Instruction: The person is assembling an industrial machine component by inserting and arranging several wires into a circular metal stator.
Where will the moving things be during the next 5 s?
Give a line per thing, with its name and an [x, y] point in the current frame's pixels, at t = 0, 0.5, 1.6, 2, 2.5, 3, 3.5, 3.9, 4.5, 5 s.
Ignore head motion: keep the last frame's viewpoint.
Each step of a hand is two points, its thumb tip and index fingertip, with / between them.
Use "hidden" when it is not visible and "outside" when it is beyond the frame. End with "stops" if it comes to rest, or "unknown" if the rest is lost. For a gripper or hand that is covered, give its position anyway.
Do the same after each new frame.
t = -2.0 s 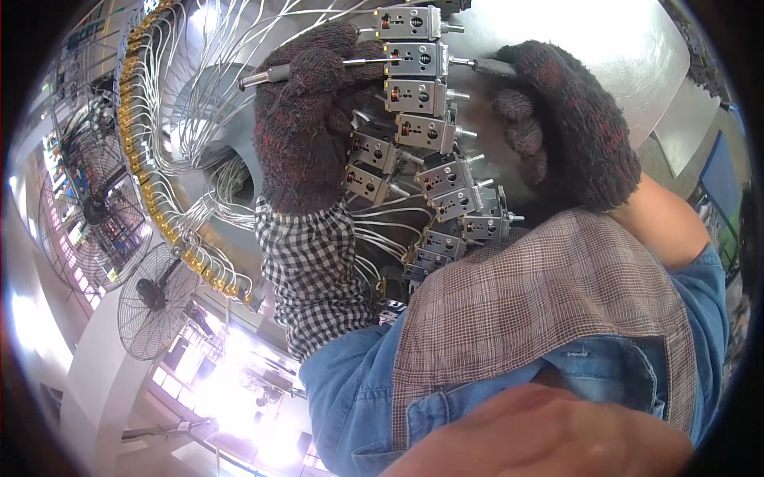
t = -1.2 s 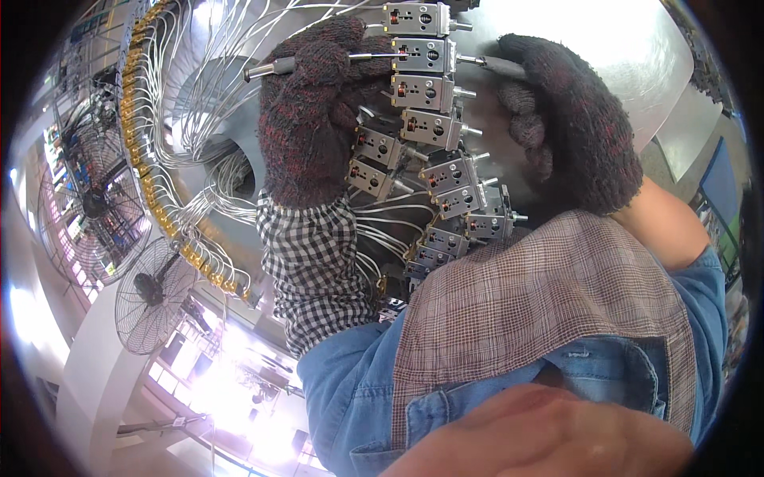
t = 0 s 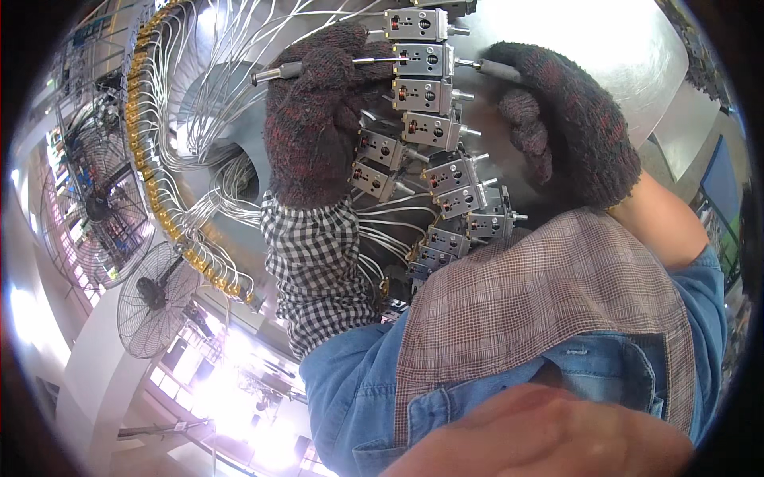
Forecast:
thin screwdriver with gray grip and metal end cap: [327, 66] [318, 69] [304, 99] [295, 83] [312, 80] [352, 84] [314, 61] [330, 49] [326, 49] [325, 43]
screwdriver with thick gray handle: [499, 70] [496, 68] [429, 3] [471, 34] [460, 98] outside [527, 8] [519, 20] [507, 14] [504, 7]
metal thermostat block with wire: [381, 149] [381, 149] [376, 107] [369, 90] [393, 87] [440, 89] [426, 82] stops
metal thermostat block with wire: [374, 181] [374, 181] [377, 139] [368, 119] [393, 117] [441, 122] [425, 115] stops
left hand: [329, 54]/[347, 36] [318, 59]/[342, 37] [300, 87]/[323, 57] [280, 73]/[309, 41] [302, 71]/[341, 39] [347, 71]/[406, 53] [305, 53]/[348, 18] [327, 47]/[358, 14] [334, 34]/[381, 24] [321, 25]/[359, 11]
right hand: [520, 132]/[497, 65] [533, 114]/[516, 45] outside [481, 75]/[458, 16] [512, 125]/[484, 65] outside [533, 68]/[535, 6] [544, 65]/[537, 13] [547, 21]/outside outside

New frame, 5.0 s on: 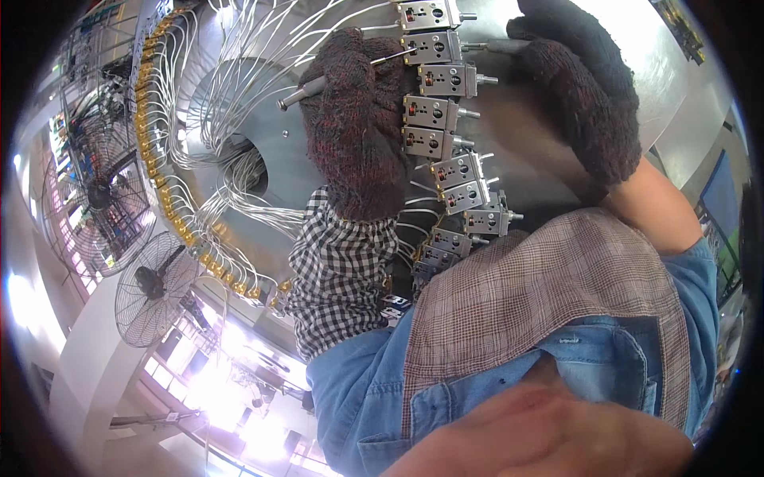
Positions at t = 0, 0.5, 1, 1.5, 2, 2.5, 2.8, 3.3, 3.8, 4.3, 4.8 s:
thin screwdriver with gray grip and metal end cap: [346, 74] [349, 66] [349, 58] [351, 53] [349, 50] [347, 52] [349, 55] [362, 82] [360, 79] [364, 72] [363, 71]
screwdriver with thick gray handle: [507, 47] [509, 44] [512, 38] [511, 35] [511, 31] [504, 34] [507, 34] [527, 78] [530, 81] [525, 77] [526, 75]
left hand: [344, 60]/[377, 43] [357, 44]/[382, 35] [397, 53]/[373, 24] [350, 31]/[390, 33] [359, 30]/[387, 26] [354, 30]/[379, 23] [345, 36]/[384, 28] [357, 74]/[386, 47] [358, 60]/[397, 55] [367, 52]/[397, 47] [371, 54]/[392, 38]
right hand: [550, 43]/[539, 14] [536, 46]/[530, 17] [529, 49]/[529, 6] [553, 25]/[528, 1] [540, 29]/outside [541, 8]/[521, 6] [547, 29]/[530, 1] [561, 84]/[549, 43] [564, 90]/[551, 49] [562, 88]/[548, 48] [556, 97]/[546, 60]

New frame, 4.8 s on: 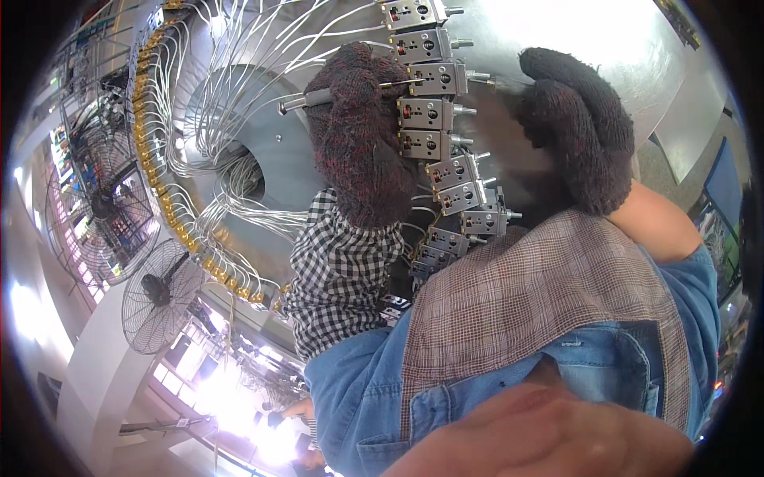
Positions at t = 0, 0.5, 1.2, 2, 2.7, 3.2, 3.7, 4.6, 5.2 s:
thin screwdriver with gray grip and metal end cap: [349, 92] [348, 91] [346, 85] [345, 85] [344, 79] [338, 79] [340, 75] [337, 76] [330, 80]
screwdriver with thick gray handle: [512, 85] [512, 83] [506, 76] [506, 77] [505, 70] [498, 67] [499, 68] [499, 68] [514, 77]
left hand: [354, 76]/[376, 54] [344, 67]/[384, 51] [354, 65]/[376, 53] [343, 64]/[366, 50] [349, 58]/[373, 40] [341, 63]/[375, 47] [350, 56]/[378, 48] [334, 67]/[368, 34] [328, 63]/[364, 43]
right hand: [544, 106]/[533, 68] [538, 115]/[546, 62] [540, 90]/[521, 49] [536, 98]/[538, 45] [534, 86]/[527, 41] [522, 88]/[522, 46] [528, 86]/[525, 47] [535, 74]/[528, 36] [544, 89]/[535, 44]

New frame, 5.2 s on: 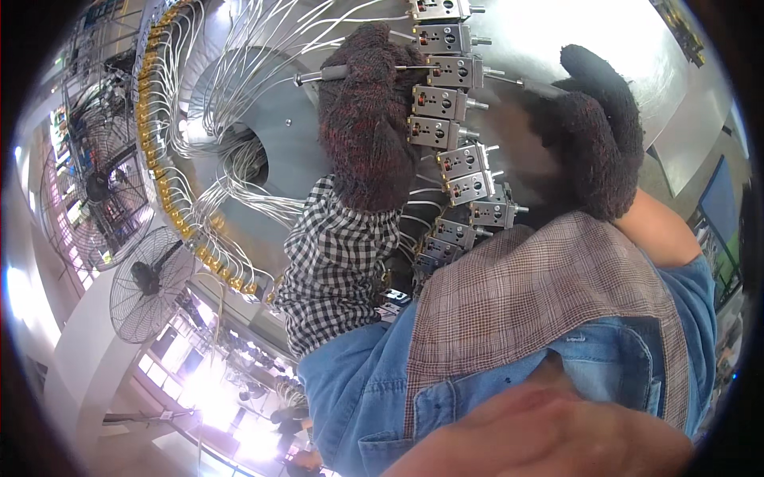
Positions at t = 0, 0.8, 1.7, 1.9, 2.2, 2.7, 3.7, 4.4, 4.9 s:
thin screwdriver with gray grip and metal end cap: [364, 70] [374, 61] [377, 60] [371, 70] [380, 66] [327, 150] [238, 171] [248, 185] [248, 185]
screwdriver with thick gray handle: [541, 88] outside [380, 117] [369, 139] [392, 158] [413, 161] [354, 136] [359, 61] [336, 80]
bundle of silver wires with metal blocks: [414, 218] [414, 218] [414, 218] [414, 218] [414, 218] [414, 218] [351, 194] [346, 213] [356, 201]
left hand: [368, 52]/[400, 38] [375, 51]/[408, 33] [374, 42]/[412, 40] [376, 48]/[416, 44] [378, 57]/[420, 46] [367, 157]/[362, 133] [272, 178]/[265, 155] [270, 188]/[262, 169] [239, 172]/[245, 160]
right hand: [569, 103]/[562, 59] [545, 7]/outside [502, 6]/outside [443, 154]/[376, 155] [442, 160]/[380, 167] [451, 170]/[416, 171] [402, 125]/[353, 139] [423, 54]/[357, 60] [374, 73]/[330, 76]

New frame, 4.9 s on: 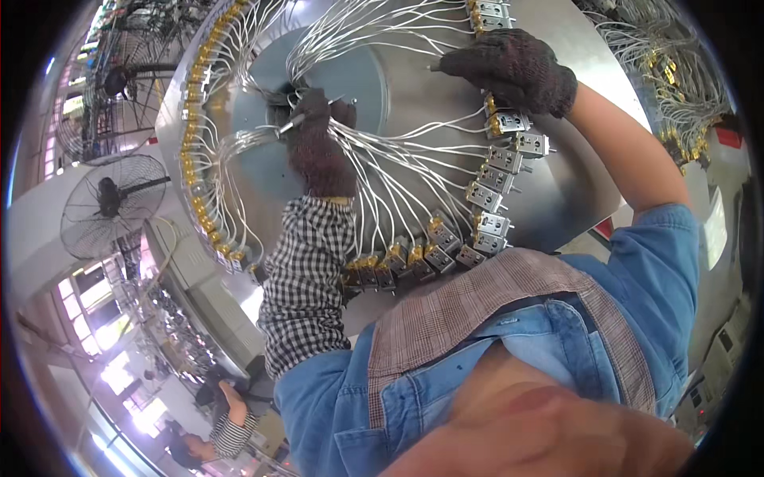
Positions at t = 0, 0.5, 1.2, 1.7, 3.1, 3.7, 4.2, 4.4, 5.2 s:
thin screwdriver with gray grip and metal end cap: [310, 114] [321, 102] [426, 53] stops
screwdriver with thick gray handle: [446, 68] [434, 69] [561, 26] [548, 83] [539, 76] stops
bundle of silver wires with metal blocks: [396, 173] [453, 157] stops
left hand: [313, 98]/[320, 94] [347, 96]/[356, 101] [430, 47]/[438, 34] [436, 48]/[442, 37] [438, 51]/[446, 40] [453, 50]/[452, 51] [437, 49]/[445, 36] [447, 47]/[449, 50] [432, 51]/[441, 42]
right hand: [474, 77]/[445, 63] [471, 93]/[438, 66] [597, 42]/[574, 24] [564, 109]/[564, 72] [562, 87]/[545, 62] [556, 75]/[535, 59] [556, 68]/[534, 61] [546, 86]/[539, 59] [556, 86]/[549, 61]

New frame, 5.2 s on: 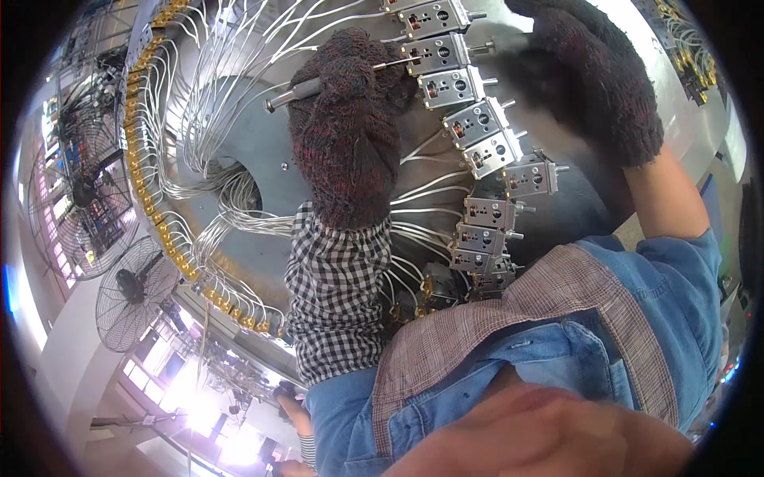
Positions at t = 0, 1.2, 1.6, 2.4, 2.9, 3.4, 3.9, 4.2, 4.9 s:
thin screwdriver with gray grip and metal end cap: [338, 81] [339, 79] [342, 100] [347, 116] [354, 112] stops
screwdriver with thick gray handle: [511, 43] [513, 42] [532, 47] [521, 81] [529, 77] [517, 77] [511, 74] [516, 74] [518, 76]
left hand: [334, 71]/[348, 42] [332, 73]/[348, 39] [339, 92]/[346, 60] [336, 101]/[355, 81] [344, 100]/[370, 83] [346, 101]/[364, 78] [355, 96]/[368, 81] [360, 98]/[365, 87] [350, 105]/[354, 71]
right hand: [554, 57]/[528, 10] [560, 56]/[521, 7] [561, 52]/[550, 5] [565, 68]/[529, 38] [558, 77]/[540, 33] [559, 77]/[528, 41] [543, 63]/[516, 27] [551, 79]/[529, 36] [545, 80]/[521, 33]

